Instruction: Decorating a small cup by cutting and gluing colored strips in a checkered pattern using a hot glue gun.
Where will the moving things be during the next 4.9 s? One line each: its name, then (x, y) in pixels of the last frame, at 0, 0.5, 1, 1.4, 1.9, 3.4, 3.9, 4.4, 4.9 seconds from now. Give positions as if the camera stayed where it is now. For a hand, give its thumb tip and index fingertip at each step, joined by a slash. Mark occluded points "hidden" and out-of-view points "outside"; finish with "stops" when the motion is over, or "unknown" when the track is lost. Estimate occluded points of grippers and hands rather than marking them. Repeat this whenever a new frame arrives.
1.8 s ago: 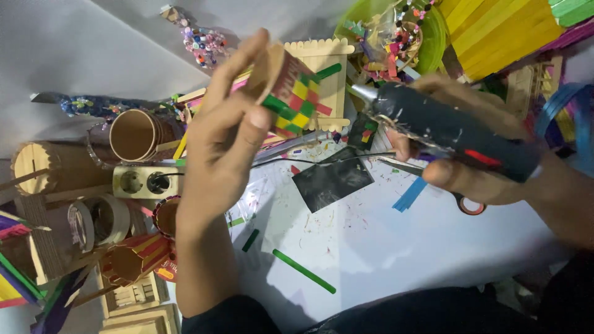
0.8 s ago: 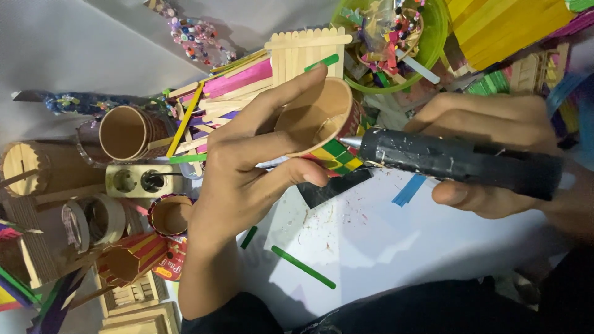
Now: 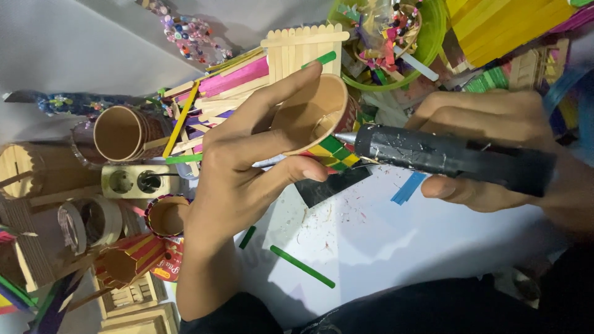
black hot glue gun: (451, 158) (445, 151) (445, 154) (443, 146) (443, 148) (438, 153) (442, 155) (438, 153) (443, 151)
left hand: (323, 171)/(321, 153) (318, 161)/(319, 150) (310, 161)/(319, 145) (316, 159)/(321, 158) (313, 156)/(317, 155) (313, 160)/(310, 164) (314, 159)/(321, 166) (314, 160)/(315, 163) (313, 163)/(320, 160)
right hand: (423, 197)/(416, 147) (418, 189)/(417, 146) (418, 192)/(415, 149) (417, 180)/(424, 144) (416, 182)/(413, 140) (416, 186)/(409, 143) (419, 188)/(409, 141) (416, 189)/(408, 143) (421, 189)/(408, 139)

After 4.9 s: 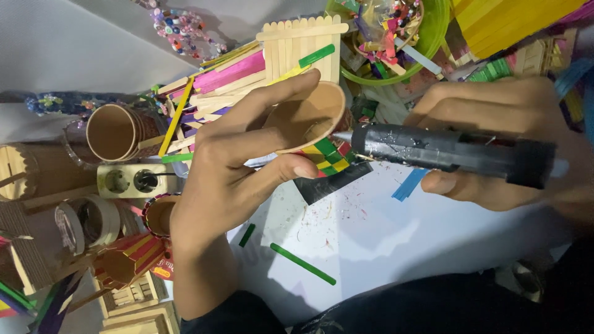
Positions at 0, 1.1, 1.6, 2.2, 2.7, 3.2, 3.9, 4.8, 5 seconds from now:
paper cup with checkered decoration: (314, 126) (311, 126) (310, 125) (306, 123) (264, 76) (280, 87) (323, 109) (339, 110) (352, 118)
black hot glue gun: (449, 153) (453, 159) (443, 160) (464, 159) (351, 228) (360, 216) stops
left hand: (312, 164)/(319, 160) (309, 163)/(314, 159) (309, 163)/(313, 159) (304, 152)/(299, 147) (255, 103)/(258, 101) (271, 111)/(275, 107) (300, 137)/(309, 124) (320, 133)/(332, 115) (335, 141)/(349, 122)
right hand: (424, 190)/(410, 137) (427, 198)/(410, 141) (419, 204)/(409, 144) (443, 208)/(418, 136) (387, 218)/(358, 213) (387, 164)/(371, 159) (374, 118)/(359, 115) (389, 158)/(379, 131) (388, 162)/(385, 129)

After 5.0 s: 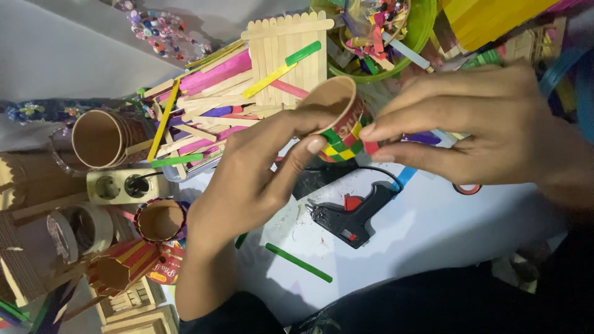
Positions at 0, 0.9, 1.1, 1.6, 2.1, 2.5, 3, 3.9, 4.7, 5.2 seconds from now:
paper cup with checkered decoration: (336, 120) (346, 132) (347, 132) (349, 135) (349, 137) (350, 138) (349, 136) (351, 130) stops
small red stick piece: (370, 147) (360, 145) (359, 142) (357, 148) (357, 147) (360, 149) (365, 152) (363, 154) (362, 158) (367, 162)
left hand: (319, 144)/(334, 123) (336, 151)/(350, 135) (338, 152)/(351, 137) (348, 150)/(347, 151) (349, 154)/(357, 148) (357, 165)/(356, 150) (357, 167)/(358, 152) (360, 163)/(358, 150) (362, 166)/(357, 155) (355, 160)/(362, 150)
right hand: (376, 163)/(371, 129) (362, 149)/(353, 130) (362, 149)/(352, 126) (370, 153)/(352, 128) (359, 154)/(356, 138) (357, 150)/(358, 139) (363, 154)/(363, 136) (370, 160)/(366, 143) (373, 152)/(367, 142) (371, 163)/(373, 143)

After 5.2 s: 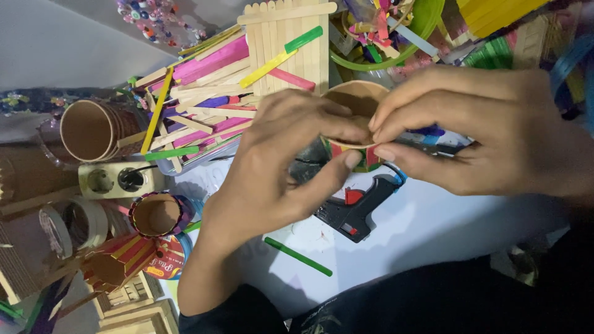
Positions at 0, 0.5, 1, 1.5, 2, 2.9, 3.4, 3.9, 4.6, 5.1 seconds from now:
paper cup with checkered decoration: (357, 124) (354, 129) (357, 132) (356, 133) (360, 132) (370, 122) (366, 133) (365, 133) (347, 122) (351, 123)
small red stick piece: (371, 155) (373, 153) (374, 151) (371, 153) (379, 154) (359, 146) (362, 146) (360, 143) (366, 159) (370, 157)
left hand: (359, 154)/(366, 143) (360, 155)/(358, 152) (359, 149)/(360, 142) (357, 144)/(359, 146) (364, 147)/(365, 142) (352, 147)/(356, 136) (359, 155)/(354, 132) (358, 154)/(345, 132) (362, 164)/(329, 154) (365, 162)/(335, 177)
right hand: (375, 157)/(377, 135) (374, 158)/(373, 143) (375, 152)/(368, 121) (368, 149)/(370, 133) (379, 162)/(382, 127) (376, 169)/(372, 124) (375, 175)/(377, 128) (370, 178)/(374, 128) (377, 160)/(367, 143) (372, 165)/(374, 152)

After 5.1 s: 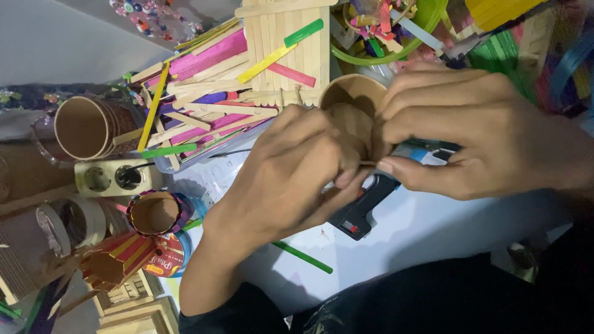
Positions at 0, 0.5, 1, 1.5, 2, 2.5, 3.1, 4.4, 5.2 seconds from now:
paper cup with checkered decoration: (354, 121) (369, 125) (359, 155) (355, 127) (358, 133) (321, 98) (265, 84) (301, 117) (301, 117)
black hot glue gun: (355, 210) (355, 210) (355, 210) (355, 210) (355, 210) (345, 214) (350, 236) (430, 133) (435, 130)
small red stick piece: (373, 157) (378, 155) (372, 151) (366, 147) (344, 150) (303, 110) (256, 95) (293, 141) (300, 143)
left hand: (368, 162)/(337, 177) (354, 161)/(335, 147) (350, 157)/(330, 172) (328, 144)/(309, 169) (353, 164)/(328, 137) (301, 134)/(282, 95) (264, 123)/(224, 75) (280, 157)/(280, 91) (284, 161)/(286, 98)
right hand: (375, 164)/(377, 151) (391, 156)/(379, 138) (372, 169)/(378, 156) (440, 128)/(433, 75) (373, 173)/(358, 119) (386, 205)/(365, 211) (381, 231)/(350, 217) (422, 158)/(394, 105) (415, 136)/(404, 118)

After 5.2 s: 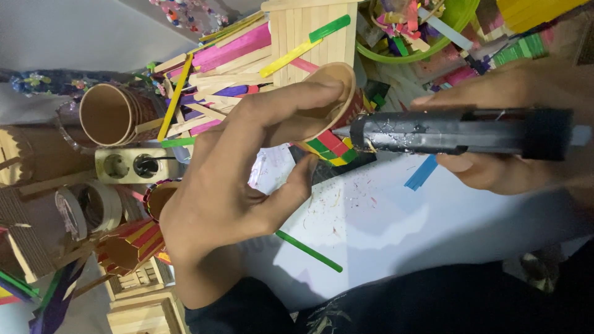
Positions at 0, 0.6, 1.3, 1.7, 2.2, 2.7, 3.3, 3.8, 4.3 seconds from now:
left hand: (309, 156)/(318, 93) (307, 156)/(319, 94) (307, 159)/(316, 94) (297, 160)/(303, 96) (305, 160)/(312, 94) (308, 160)/(313, 94) (300, 159)/(311, 95) (308, 161)/(321, 96) (304, 159)/(311, 97)
right hand: (437, 138)/(426, 120) (451, 154)/(429, 118) (454, 161)/(418, 109) (452, 165)/(423, 118) (453, 166)/(420, 100) (456, 166)/(417, 107) (456, 173)/(420, 101) (457, 167)/(417, 100) (440, 175)/(419, 120)

